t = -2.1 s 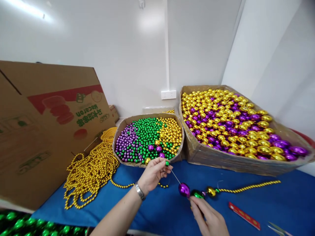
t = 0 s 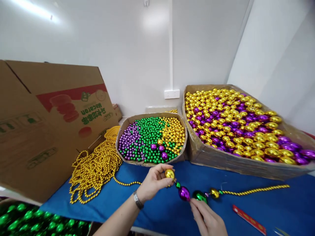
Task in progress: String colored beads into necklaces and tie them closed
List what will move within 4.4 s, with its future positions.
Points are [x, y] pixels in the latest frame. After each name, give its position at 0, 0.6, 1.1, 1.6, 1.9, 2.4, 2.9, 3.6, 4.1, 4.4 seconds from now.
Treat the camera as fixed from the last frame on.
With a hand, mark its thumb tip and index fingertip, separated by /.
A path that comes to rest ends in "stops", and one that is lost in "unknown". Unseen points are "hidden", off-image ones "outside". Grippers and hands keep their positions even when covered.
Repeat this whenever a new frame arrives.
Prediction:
long beading needle: [176, 182] [175, 182] [170, 179] [165, 175] [162, 174] [164, 175] [167, 185] [168, 178] [218, 169] [168, 179]
partly strung bead necklace: [215, 193] [215, 193] [215, 193] [215, 193] [215, 193] [215, 193] [215, 193] [215, 193] [210, 184] [210, 178]
large purple bead: [184, 193] [183, 192] [182, 194] [182, 196] [182, 197] [183, 198] [176, 203] [181, 192] [183, 185] [184, 182]
small green bead: [178, 186] [177, 185] [177, 186] [176, 188] [176, 189] [177, 190] [173, 200] hidden hidden hidden
large gold bead: [170, 174] [170, 176] [169, 178] [168, 180] [168, 181] [169, 182] [171, 195] hidden hidden hidden
small purple bead: hidden hidden hidden hidden [156, 165] [159, 171] [168, 189] hidden hidden hidden
left hand: [173, 179]/[172, 168] [173, 181]/[172, 169] [141, 152]/[142, 149] [142, 150]/[143, 148] [155, 163]/[157, 161] [160, 171]/[161, 167] [167, 181]/[168, 182] [184, 207]/[183, 187] [178, 184]/[184, 174] [193, 202]/[198, 198]

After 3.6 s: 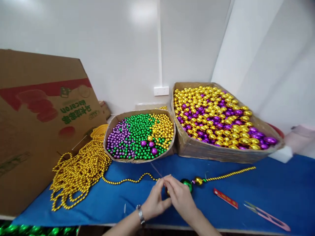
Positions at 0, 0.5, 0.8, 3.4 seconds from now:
long beading needle: [157, 172] [201, 159] [158, 173] hidden
partly strung bead necklace: [198, 181] [195, 173] [195, 168] [195, 174]
large purple bead: [169, 183] [171, 177] [173, 174] [168, 170]
left hand: [173, 197]/[172, 179] [168, 177]/[173, 167] [181, 192]/[185, 187] [128, 177]/[135, 168]
right hand: [169, 182]/[163, 181] [202, 174]/[196, 175] [176, 183]/[172, 187] unknown

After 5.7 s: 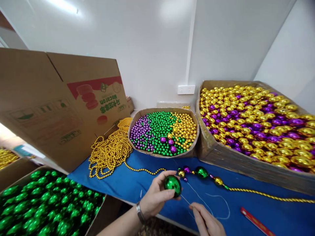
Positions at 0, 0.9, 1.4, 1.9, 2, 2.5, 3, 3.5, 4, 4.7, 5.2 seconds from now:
long beading needle: hidden hidden hidden hidden [192, 175] [187, 176] [187, 177] [187, 179] [185, 182] [214, 181] hidden
large green bead: [173, 186] [180, 193] [191, 191] [200, 189] [201, 189] [196, 189] [196, 189] [194, 188] [191, 188] [204, 198] [188, 186]
small gold bead: hidden hidden hidden [188, 150] [184, 157] [181, 164] [182, 166] [185, 172] [184, 179] [182, 183] [179, 186]
left hand: [175, 192]/[175, 173] [180, 201]/[181, 177] [185, 147]/[187, 144] [188, 150]/[189, 147] [183, 155]/[184, 153] [181, 162]/[180, 163] [182, 164]/[180, 164] [185, 174]/[183, 170] [184, 178]/[185, 178] [211, 212]/[214, 194] [191, 197]/[196, 194]

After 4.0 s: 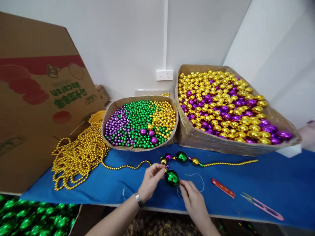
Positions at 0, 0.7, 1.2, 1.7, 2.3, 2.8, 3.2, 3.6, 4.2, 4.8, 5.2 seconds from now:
long beading needle: [166, 172] [191, 168] hidden hidden [178, 173] [175, 171] [176, 176] [176, 177] [178, 179] [171, 168] [168, 168]
large green bead: [172, 178] [183, 187] [169, 180] [155, 173] stops
small gold bead: [165, 170] [163, 175] [160, 179] stops
large purple bead: [154, 140] [154, 140] [154, 140] [154, 140] [156, 147] [158, 157] [165, 166] [165, 167] [171, 175] [178, 176] [176, 178]
left hand: [165, 169]/[166, 168] [190, 196]/[192, 179] [172, 184]/[177, 179] [158, 161]/[161, 154] [154, 143]/[158, 140] [157, 155]/[161, 149] [169, 170]/[167, 155] [170, 173]/[166, 157] [171, 178]/[170, 161] [139, 143]/[141, 141] [154, 155]/[156, 152]
right hand: [182, 185]/[177, 183] [190, 181]/[182, 174] unknown

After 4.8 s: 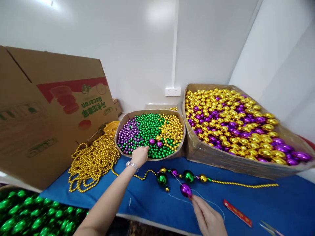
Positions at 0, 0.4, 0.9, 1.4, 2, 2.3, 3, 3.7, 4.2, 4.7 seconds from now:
long beading needle: [178, 180] [175, 180] [175, 181] [183, 174] [185, 172] [183, 172] [180, 174] [179, 177] [179, 177] [179, 181]
large purple bead: [186, 190] [184, 192] [184, 191] [193, 190] [194, 189] [192, 188] [191, 188] [190, 191] stops
small green bead: hidden [163, 164] [168, 171] [188, 181] [189, 180] [188, 179] [185, 179] [183, 182] [184, 183] [183, 185]
large gold bead: [158, 138] [158, 138] [158, 138] [158, 138] hidden hidden [168, 161] [170, 168] [169, 166] [174, 174]
left hand: [148, 153]/[150, 151] [163, 163]/[164, 161] [171, 173]/[170, 168] [170, 148]/[171, 147] [161, 141]/[163, 140] [158, 137]/[158, 136] [171, 166]/[171, 154] [173, 174]/[176, 163] [172, 171]/[172, 160] [178, 184]/[177, 167]
right hand: [196, 205]/[190, 197] [195, 207]/[188, 198] [194, 207]/[188, 197] [201, 205]/[194, 197] [201, 203]/[195, 197] [200, 203]/[194, 195] [201, 204]/[195, 195] [201, 206]/[195, 196] [202, 206]/[196, 196] [200, 203]/[194, 195]

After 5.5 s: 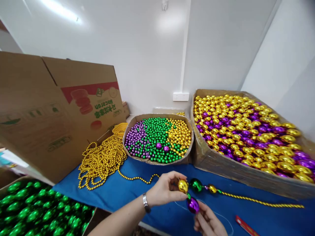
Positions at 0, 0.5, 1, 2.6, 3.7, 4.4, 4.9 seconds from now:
long beading needle: hidden hidden [176, 177] [174, 176] [175, 180] [182, 188] hidden
large purple bead: hidden hidden [194, 206] [194, 205] [196, 206] [195, 209] [194, 194]
small green bead: hidden hidden [189, 196] [187, 195] [188, 196] [191, 203] hidden
large gold bead: [183, 186] [182, 186] [181, 185] [180, 185] [180, 187] [187, 197] [190, 200]
small purple bead: hidden hidden hidden hidden [173, 176] [184, 189] [197, 199]
left hand: [189, 200]/[187, 179] [143, 153]/[145, 151] [153, 154]/[154, 152] [140, 150]/[142, 147] [174, 175]/[176, 172] [185, 185]/[185, 188] [200, 175]/[202, 174]

